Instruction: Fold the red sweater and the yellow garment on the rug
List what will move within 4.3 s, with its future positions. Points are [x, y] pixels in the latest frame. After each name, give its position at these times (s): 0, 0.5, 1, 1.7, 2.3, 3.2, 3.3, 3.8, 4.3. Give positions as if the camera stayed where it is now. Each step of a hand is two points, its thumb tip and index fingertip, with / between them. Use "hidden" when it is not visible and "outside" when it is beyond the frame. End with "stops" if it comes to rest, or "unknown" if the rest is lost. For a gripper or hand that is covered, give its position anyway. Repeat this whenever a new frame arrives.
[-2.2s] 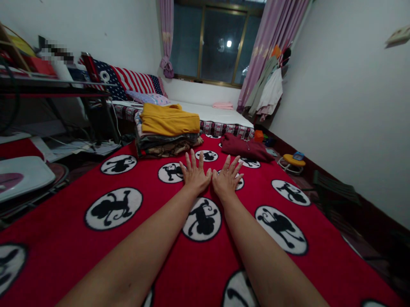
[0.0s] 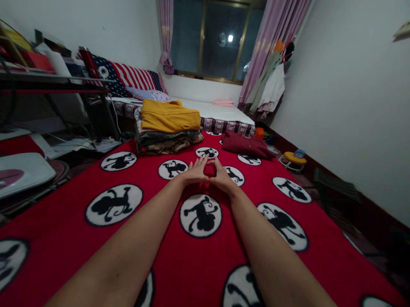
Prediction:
left hand: [210, 181]/[209, 156] [209, 180]/[208, 155] [209, 180]/[210, 157] [211, 178]/[211, 157] [210, 177]/[212, 160] [211, 176]/[212, 159] [210, 174]/[210, 159] [193, 142]/[195, 135] [171, 125]/[159, 112]

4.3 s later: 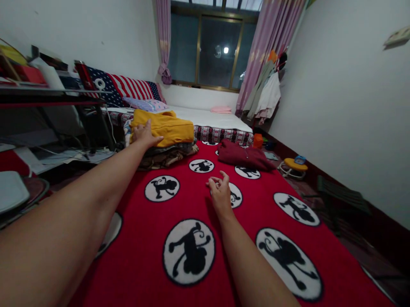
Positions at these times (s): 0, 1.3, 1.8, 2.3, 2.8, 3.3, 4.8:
yellow long-sleeved garment: [165, 129] [182, 219] [189, 157] [181, 197] [179, 204] [218, 182] [170, 223]
right hand: [211, 179]/[218, 171] [185, 201]/[191, 185] [261, 138]/[256, 131] [196, 176]/[206, 158] [186, 219]/[194, 203] [254, 147]/[250, 145] [173, 186]/[175, 191]

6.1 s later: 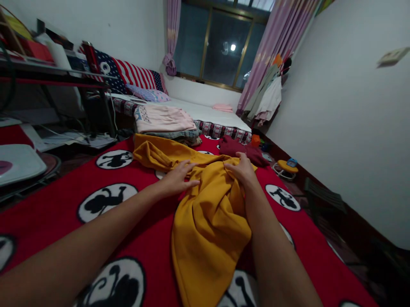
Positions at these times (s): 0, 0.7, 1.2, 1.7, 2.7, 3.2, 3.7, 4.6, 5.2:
yellow long-sleeved garment: [208, 209] [198, 189] [194, 199] [193, 193] [195, 202] [195, 204] [201, 181] [202, 187] [202, 185]
left hand: [195, 180]/[196, 164] [155, 138]/[152, 129] [190, 186]/[198, 175] [209, 231]/[205, 242] [149, 139]/[152, 132] [189, 186]/[188, 158] [176, 139]/[170, 116] [196, 187]/[196, 173] [164, 222]/[179, 218]
right hand: [226, 164]/[236, 153] [258, 148]/[261, 147] [230, 152]/[239, 146] [203, 178]/[215, 155] [223, 181]/[233, 159] [224, 184]/[229, 164] [249, 151]/[254, 135] [218, 184]/[218, 173] [238, 225]/[229, 215]

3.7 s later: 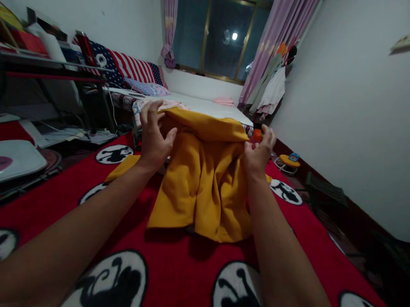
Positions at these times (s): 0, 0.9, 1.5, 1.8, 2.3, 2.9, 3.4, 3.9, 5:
yellow long-sleeved garment: [202, 175] [203, 182] [203, 179] [205, 169] [204, 222] [208, 213] [205, 216] [191, 212] [193, 212]
left hand: [175, 132]/[168, 108] [196, 181]/[197, 167] [165, 216]/[180, 211] [161, 185]/[164, 187] [198, 203]/[201, 198] [206, 175]/[202, 161] [207, 178]/[203, 168] [178, 149]/[181, 144] [194, 152]/[195, 150]
right hand: [250, 144]/[257, 128] [219, 178]/[219, 168] [239, 219]/[230, 208] [265, 201]/[261, 196] [263, 184]/[263, 183] [265, 165]/[269, 159] [234, 163]/[236, 155] [219, 171]/[221, 166] [214, 169]/[212, 168]

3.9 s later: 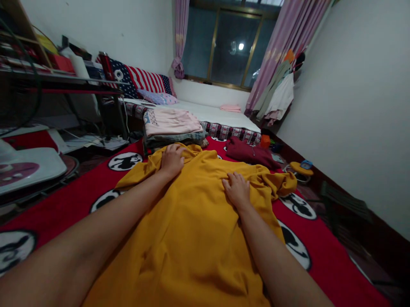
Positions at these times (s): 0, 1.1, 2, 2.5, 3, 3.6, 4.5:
yellow long-sleeved garment: [195, 222] [198, 221] [207, 226] [210, 228] [208, 229] [208, 236] [199, 235]
left hand: [184, 157]/[187, 152] [200, 160]/[201, 157] [206, 178]/[205, 166] [211, 178]/[212, 165] [215, 182]/[216, 170] [216, 184]/[215, 173] [215, 185]/[216, 175]
right hand: [225, 180]/[227, 174] [220, 178]/[218, 176] [250, 177]/[253, 172] [269, 176]/[268, 177] [262, 178]/[262, 177] [275, 210]/[261, 203] [226, 187]/[221, 177]

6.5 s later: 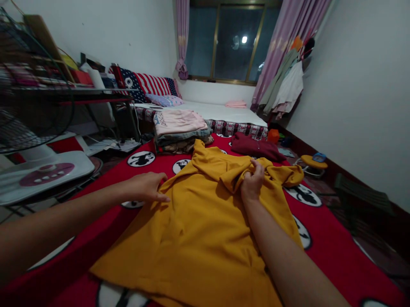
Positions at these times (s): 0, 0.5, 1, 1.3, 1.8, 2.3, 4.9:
yellow long-sleeved garment: [206, 220] [207, 222] [232, 215] [229, 215] [231, 208] [229, 208] [235, 218]
right hand: [249, 170]/[249, 160] [229, 168]/[228, 168] [256, 160]/[253, 163] [244, 168]/[247, 166] [261, 161]/[256, 153] [212, 149]/[221, 144] [295, 138]/[291, 134]

